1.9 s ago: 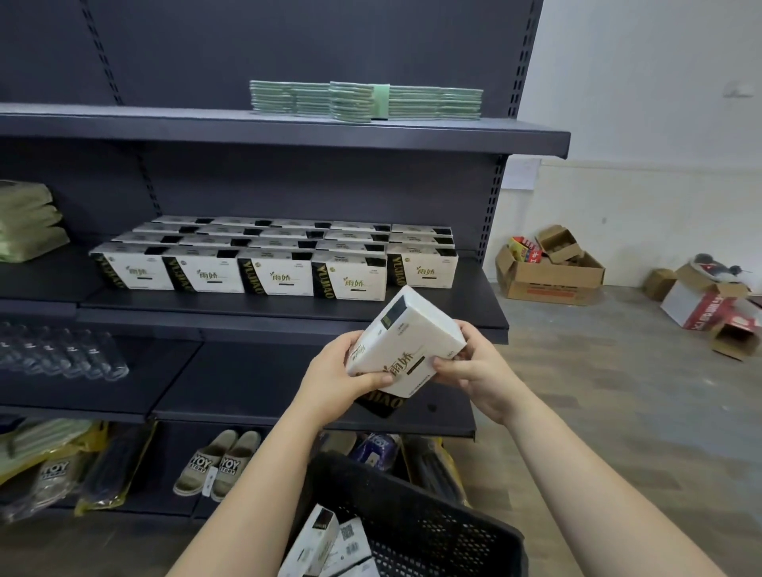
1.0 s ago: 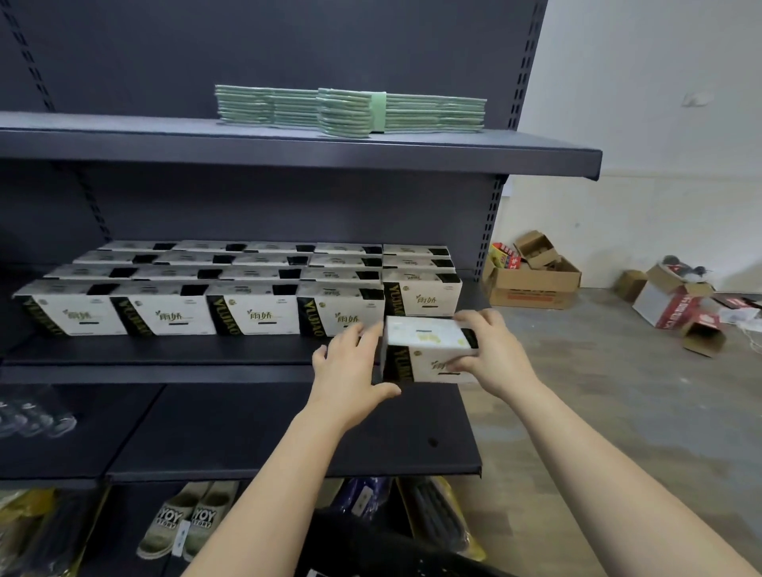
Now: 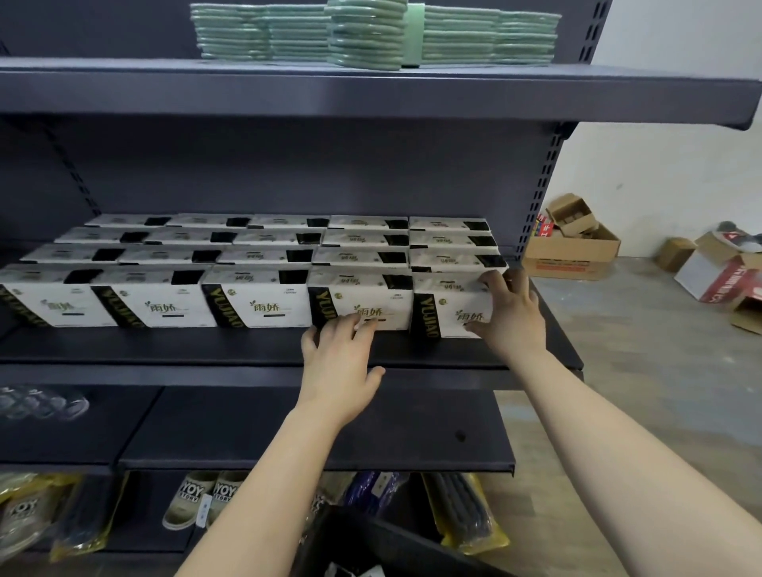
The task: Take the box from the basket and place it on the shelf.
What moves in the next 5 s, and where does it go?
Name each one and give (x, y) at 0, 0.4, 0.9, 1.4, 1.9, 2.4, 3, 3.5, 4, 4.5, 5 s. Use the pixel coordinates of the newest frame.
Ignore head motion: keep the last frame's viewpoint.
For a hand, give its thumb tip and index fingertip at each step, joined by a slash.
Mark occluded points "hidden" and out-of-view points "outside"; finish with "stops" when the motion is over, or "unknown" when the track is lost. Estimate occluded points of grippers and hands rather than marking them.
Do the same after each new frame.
white and black tissue pack: hidden hidden hidden outside outside outside outside outside outside outside (328, 517)
left hand: (382, 357)/(373, 310) (376, 357)/(369, 311) (389, 383)/(380, 330) (386, 517)/(369, 449) outside outside outside outside outside outside/(287, 527) outside/(284, 437)
right hand: (467, 325)/(484, 285) (465, 318)/(481, 277) (484, 330)/(503, 288) (452, 491)/(460, 451) outside outside outside outside outside (347, 573)/(362, 535) (376, 521)/(370, 479)

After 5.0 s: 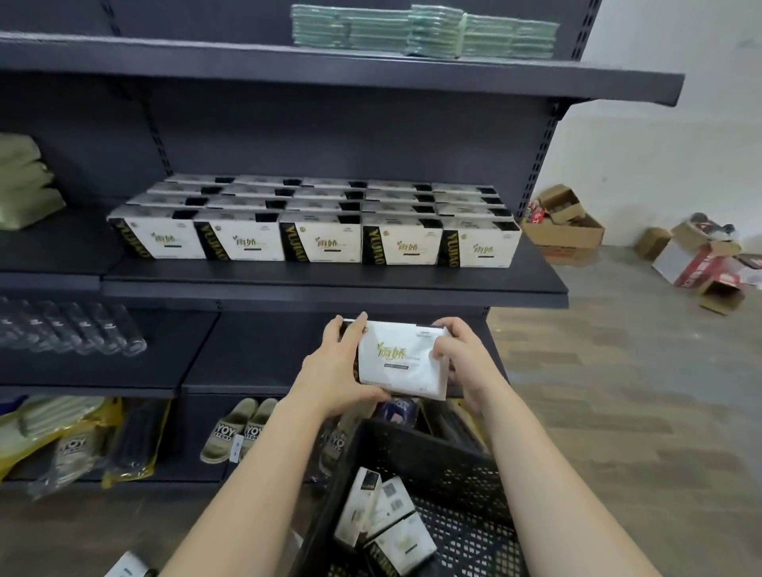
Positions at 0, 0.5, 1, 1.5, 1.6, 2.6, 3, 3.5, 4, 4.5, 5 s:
white and black tissue pack: (399, 358) (406, 354) (356, 313) (210, 271) (186, 259) (154, 182) (182, 164) (191, 162) stops
left hand: (392, 395)/(365, 313) (379, 347)/(363, 308) (330, 313)/(315, 284) (175, 266)/(154, 215) (142, 258)/(119, 209) (99, 192)/(83, 161) (126, 175)/(113, 151) (145, 175)/(132, 152) (141, 177)/(128, 157) (115, 211)/(104, 183) (95, 266)/(91, 232)
right hand: (434, 354)/(426, 335) (451, 356)/(431, 318) (368, 329)/(371, 276) (226, 280)/(242, 238) (201, 269)/(221, 230) (161, 196)/(183, 156) (188, 175)/(207, 142) (198, 169)/(216, 142) (202, 178)/(210, 137) (182, 201)/(201, 169) (190, 243)/(208, 216)

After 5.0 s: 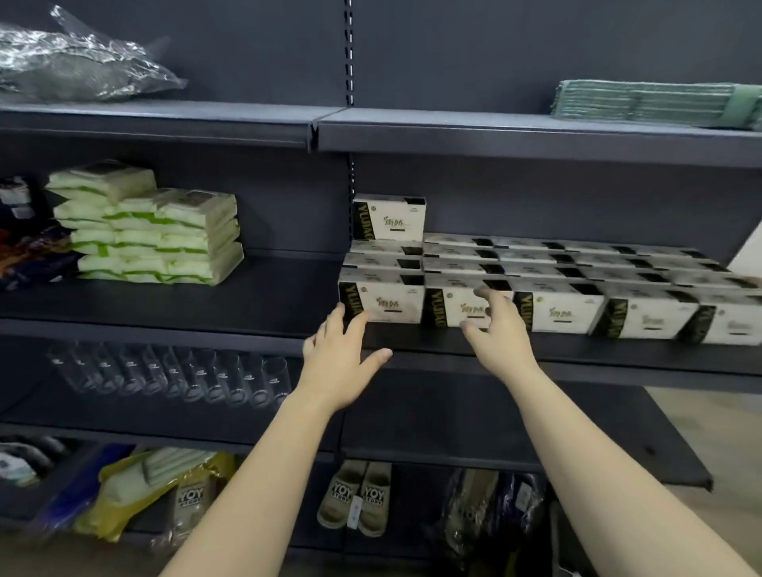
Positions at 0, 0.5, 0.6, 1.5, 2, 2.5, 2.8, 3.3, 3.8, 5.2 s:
left hand: (385, 346)/(365, 305) (492, 400)/(462, 350) (527, 418)/(493, 366) (658, 548)/(603, 484) (614, 549)/(569, 491) outside/(527, 542) outside/(512, 556) outside/(506, 551) outside/(522, 540) outside/(756, 448)
right hand: (465, 321)/(476, 290) (571, 389)/(588, 360) (609, 412)/(626, 381) (729, 576)/(730, 536) outside/(682, 552) outside outside outside outside outside/(759, 440)

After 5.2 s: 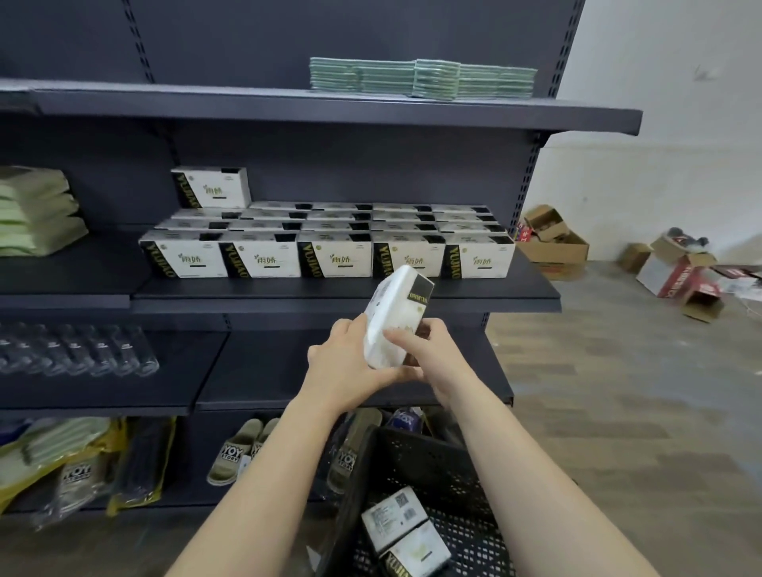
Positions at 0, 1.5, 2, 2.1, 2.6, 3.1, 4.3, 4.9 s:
white and black tissue pack: (398, 315) (380, 311) (344, 280) (339, 259) (291, 209) (280, 197) stops
left hand: (417, 365)/(382, 328) (369, 317)/(362, 299) (329, 277)/(329, 247) (321, 255)/(318, 220) (260, 222)/(245, 193) (250, 216)/(245, 206) (256, 215)/(253, 206) (330, 266)/(325, 247)
right hand: (381, 331)/(401, 326) (405, 312)/(405, 253) (352, 285)/(360, 242) (343, 266)/(356, 227) (298, 210)/(317, 182) (285, 209)/(307, 175) (289, 205)/(309, 174) (352, 259)/(367, 242)

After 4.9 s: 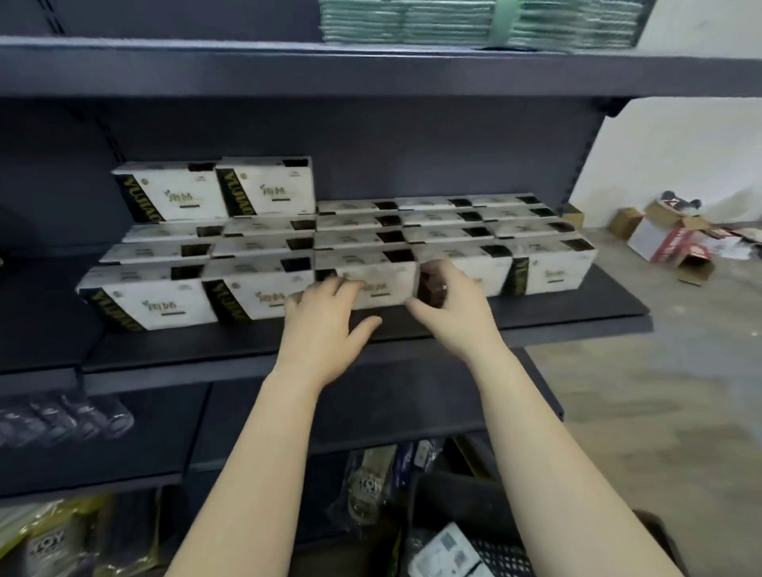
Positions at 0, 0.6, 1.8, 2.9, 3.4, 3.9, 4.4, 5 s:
left hand: (378, 314)/(362, 282) (507, 506)/(476, 449) outside/(471, 536) outside/(503, 555) outside/(472, 559) outside/(454, 549) outside/(454, 555) outside/(485, 532)
right hand: (408, 299)/(422, 269) (574, 502)/(564, 457) outside/(572, 517) outside/(559, 542) outside/(507, 563) outside/(478, 570) outside outside/(522, 537)

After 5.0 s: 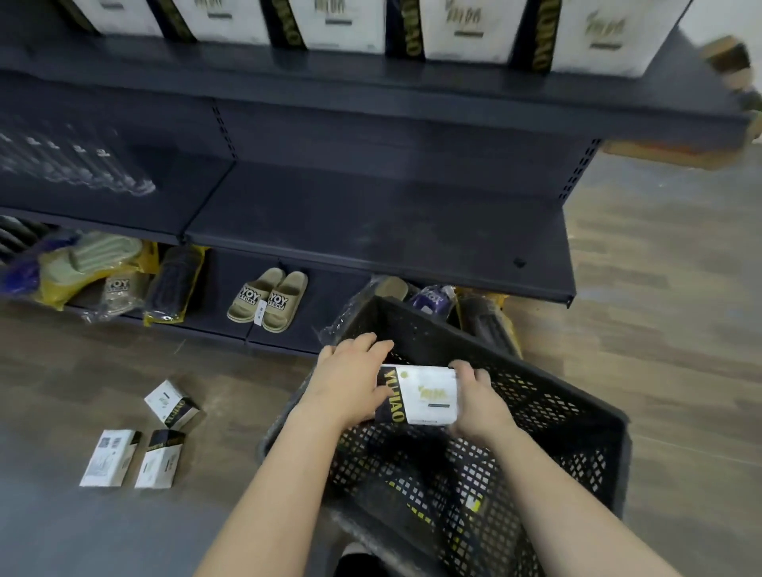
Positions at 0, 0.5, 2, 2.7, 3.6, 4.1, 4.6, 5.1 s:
white and black tissue pack: (418, 395) (455, 243) (451, 29) outside outside outside outside outside
left hand: (392, 382)/(393, 331) (416, 256)/(412, 172) (396, 42)/outside outside outside outside outside outside
right hand: (446, 430)/(450, 369) (484, 291)/(495, 207) (460, 50)/outside outside outside outside outside outside

